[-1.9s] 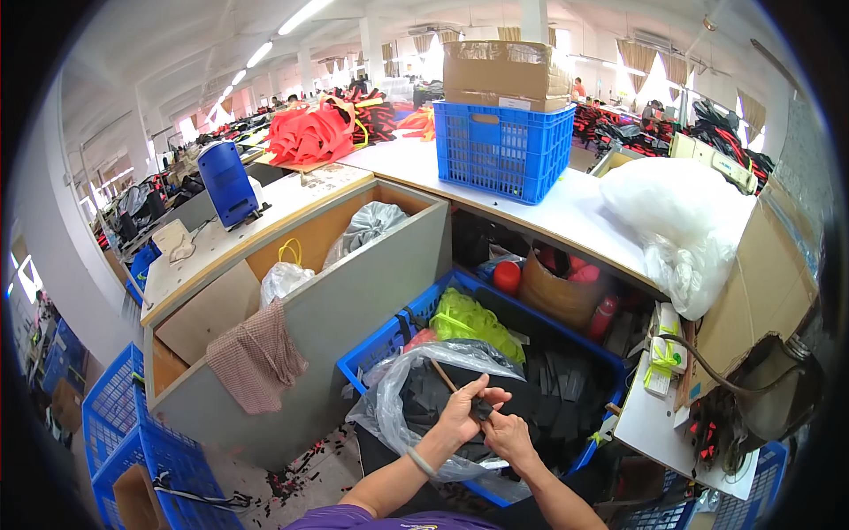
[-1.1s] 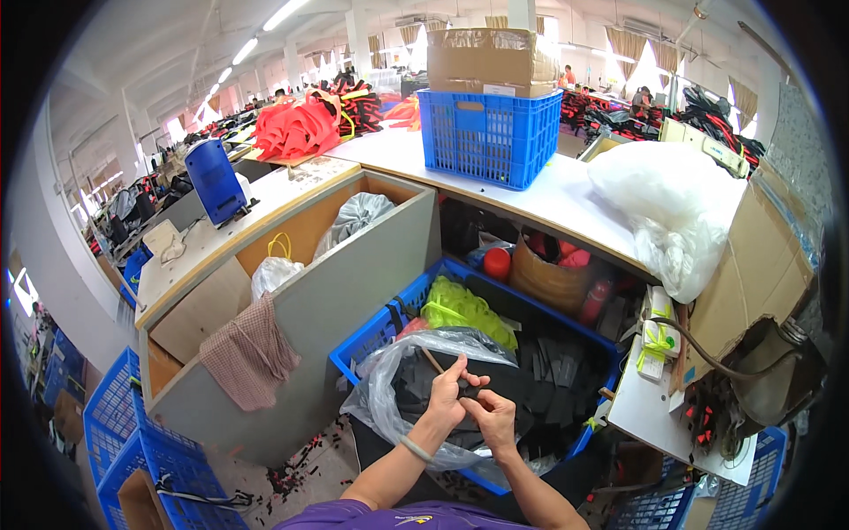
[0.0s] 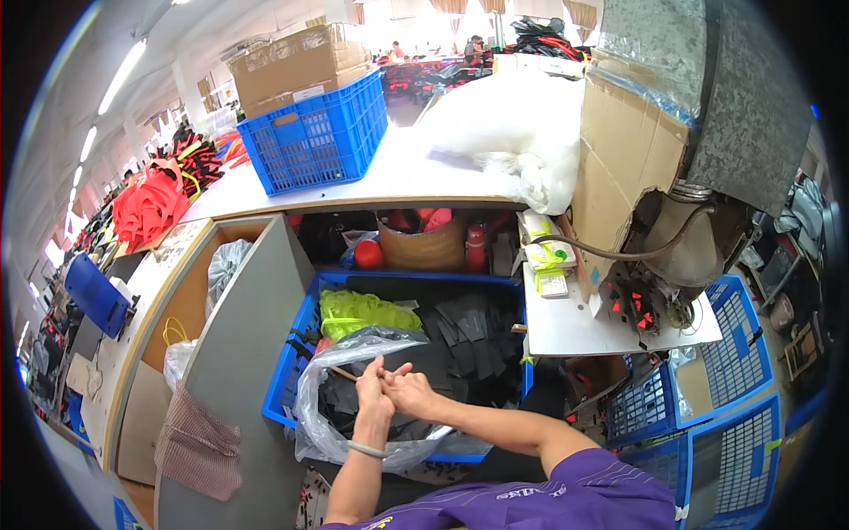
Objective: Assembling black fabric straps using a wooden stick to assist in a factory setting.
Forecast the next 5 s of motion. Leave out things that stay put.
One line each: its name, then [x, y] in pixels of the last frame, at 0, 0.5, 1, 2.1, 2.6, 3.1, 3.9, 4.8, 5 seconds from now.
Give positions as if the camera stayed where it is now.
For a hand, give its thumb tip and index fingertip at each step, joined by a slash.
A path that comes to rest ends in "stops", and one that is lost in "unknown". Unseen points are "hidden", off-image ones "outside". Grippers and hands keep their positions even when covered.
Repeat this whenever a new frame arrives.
wooden stick: [348, 375] [348, 375] [379, 393] [367, 410] [358, 404] [366, 398] [357, 404] [377, 404] [364, 400]
short black fabric sleeve: [386, 379] [384, 417] [345, 425] [300, 378] [293, 374] [315, 381] [312, 375] [300, 407] [342, 418]
left hand: [378, 356]/[379, 373] [380, 396]/[381, 412] [332, 406]/[343, 417] [316, 370]/[325, 390] [302, 370]/[332, 386] [329, 374]/[349, 370] [299, 377]/[312, 366] [295, 401]/[299, 413] [341, 412]/[341, 422]
right hand: [387, 392]/[384, 383] [389, 431]/[387, 426] [415, 409]/[417, 406] [454, 427]/[439, 415] [424, 432]/[414, 422] [431, 425]/[420, 411] [418, 432]/[406, 433] [422, 419]/[418, 413] [392, 410]/[392, 399]

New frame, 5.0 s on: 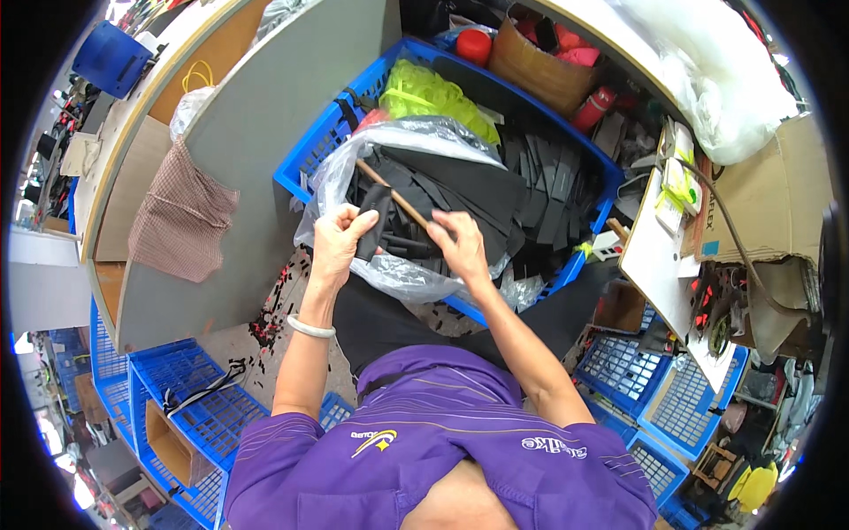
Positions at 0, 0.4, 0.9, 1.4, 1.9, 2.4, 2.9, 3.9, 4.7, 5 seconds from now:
wooden stick: [405, 204] [441, 206] stops
short black fabric sleeve: [373, 221] [409, 239] [409, 198] [376, 183] [397, 199] [406, 224] [429, 248] [415, 239] [427, 240] [439, 243]
long black fabric strap: hidden hidden hidden hidden [463, 190] [447, 217] [480, 266] [489, 271] [472, 262] [448, 271]
left hand: [375, 214]/[369, 226] [402, 254]/[398, 248] [421, 186]/[432, 185] [393, 180]/[398, 178] [416, 194]/[422, 193] [398, 194]/[413, 184] [455, 239]/[468, 221] [406, 203]/[410, 220] [411, 195]/[425, 214] [434, 194]/[443, 219]
right hand: [433, 231]/[438, 216] [431, 221]/[438, 225] [444, 195]/[449, 191] [440, 187]/[440, 181] [444, 190]/[443, 183] [459, 223]/[460, 212] [483, 255]/[489, 249] [472, 258]/[479, 256] [445, 268]/[446, 261] [445, 275]/[442, 250]

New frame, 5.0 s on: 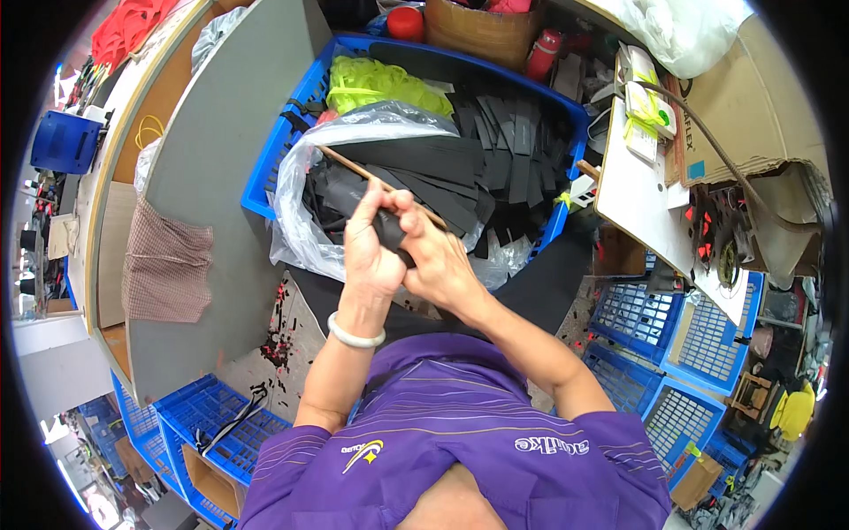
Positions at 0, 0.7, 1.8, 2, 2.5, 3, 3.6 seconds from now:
short black fabric sleeve: [389, 229] [350, 210] [409, 301] [420, 297] [446, 284] [440, 264] [457, 237]
long black fabric strap: [405, 256] [382, 232] [458, 271] [467, 273] [453, 254] [444, 234] [467, 207]
left hand: [372, 181]/[387, 205] [327, 162]/[343, 185] [407, 336]/[447, 342] [449, 341]/[464, 325] [476, 285]/[488, 297] [467, 257]/[486, 275] [449, 249]/[465, 260]
right hand: [406, 260]/[396, 236] [394, 269]/[377, 233] [471, 298]/[481, 272] [468, 308]/[488, 277] [506, 144]/[505, 150] [437, 202]/[447, 203] [457, 181]/[461, 178]

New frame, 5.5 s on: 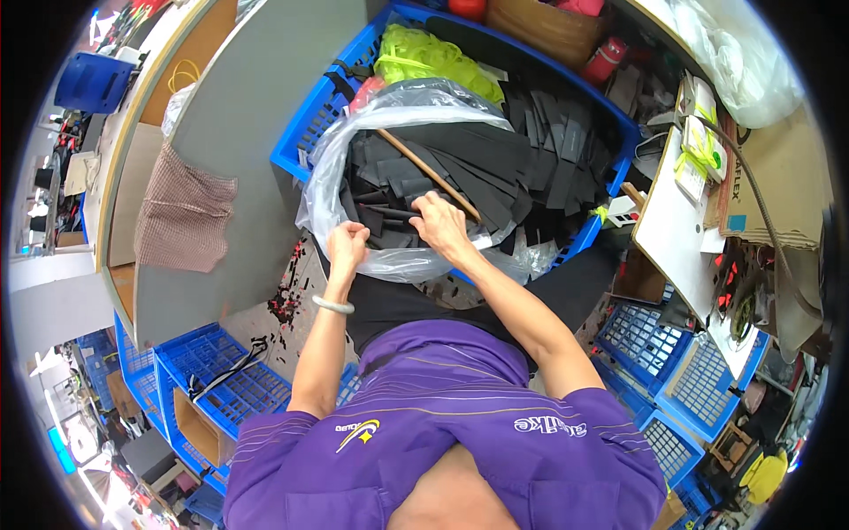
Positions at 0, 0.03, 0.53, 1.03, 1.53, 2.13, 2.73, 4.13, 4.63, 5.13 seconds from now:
short black fabric sleeve: [414, 218] [414, 218] [438, 215] [440, 261] [443, 248] [477, 198] [481, 203] [463, 186] [472, 134] [480, 159]
left hand: [369, 224]/[367, 224] [371, 231]/[369, 229] [426, 220]/[428, 231] [431, 240]/[432, 247] [448, 235]/[458, 232] [472, 207]/[472, 196] [474, 206]/[468, 205] [456, 190]/[460, 192] [468, 158]/[475, 158] [466, 161]/[478, 166]
right hand: [421, 218]/[426, 211] [415, 219]/[421, 213] [466, 243]/[467, 232] [459, 277]/[438, 261] [478, 243]/[469, 227] [489, 211]/[490, 200] [484, 208]/[487, 203] [469, 190]/[473, 194] [492, 167]/[490, 154] [499, 165]/[515, 158]

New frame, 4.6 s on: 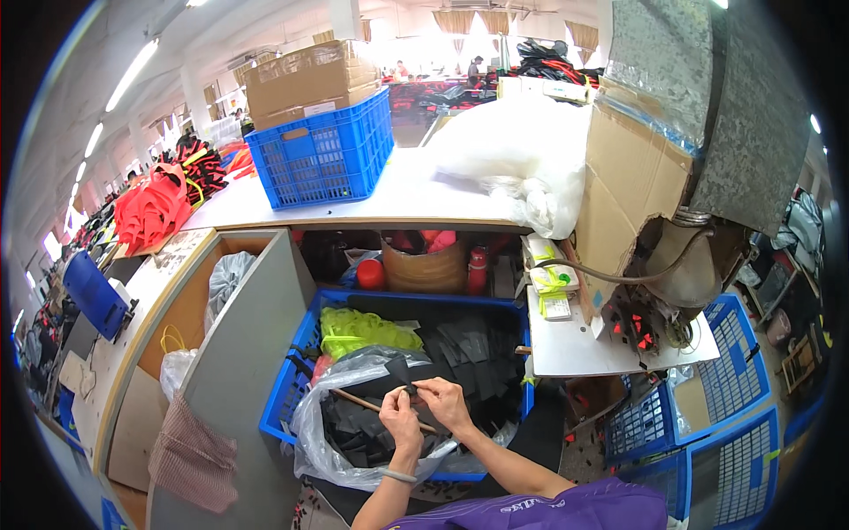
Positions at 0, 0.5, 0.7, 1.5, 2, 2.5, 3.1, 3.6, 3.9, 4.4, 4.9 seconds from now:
short black fabric sleeve: [402, 375] [411, 389] [409, 396] [402, 389] [406, 392] [400, 388] [400, 397] [413, 413] [419, 425] [427, 430] [447, 429]
left hand: [405, 391]/[410, 390] [402, 393]/[411, 393] [398, 400]/[406, 401] [400, 398]/[409, 406] [394, 395]/[403, 405] [398, 399]/[403, 406] [389, 397]/[395, 410] [402, 408]/[404, 394] [403, 412]/[407, 394] [413, 418]/[411, 412] [416, 424]/[408, 428]
right hand: [422, 391]/[417, 383] [423, 386]/[431, 377] [423, 395]/[430, 385] [419, 401]/[415, 384] [424, 401]/[422, 383] [419, 404]/[415, 377] [419, 405]/[402, 379] [418, 391]/[410, 387] [419, 397]/[414, 394] [428, 415]/[429, 412] [427, 425]/[422, 419]

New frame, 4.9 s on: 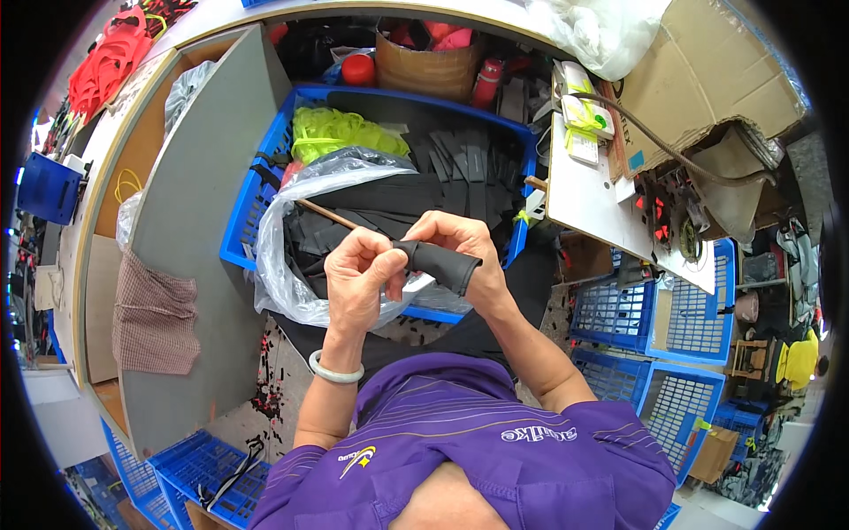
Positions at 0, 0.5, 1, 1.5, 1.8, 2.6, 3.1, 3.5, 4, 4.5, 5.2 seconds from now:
short black fabric sleeve: [439, 265] [453, 283] [392, 252] [434, 272] [458, 283] [405, 278] [424, 253] [419, 271] [430, 277] [406, 227] [401, 249]
left hand: [399, 254]/[387, 257] [418, 260]/[407, 265] [385, 242]/[374, 246] [436, 231]/[433, 239] [461, 246]/[452, 259] [433, 239]/[434, 246] [398, 228]/[410, 242] [414, 242]/[427, 228] [429, 241]/[442, 224] [390, 225]/[380, 218] [376, 210]/[383, 208]
right hand: [413, 256]/[408, 246] [423, 274]/[421, 264] [408, 258]/[395, 248] [455, 242]/[450, 252] [477, 255]/[469, 265] [445, 280]/[447, 276] [452, 249]/[478, 251] [441, 246]/[439, 249] [444, 245]/[445, 246] [428, 267]/[437, 230] [412, 254]/[422, 264]

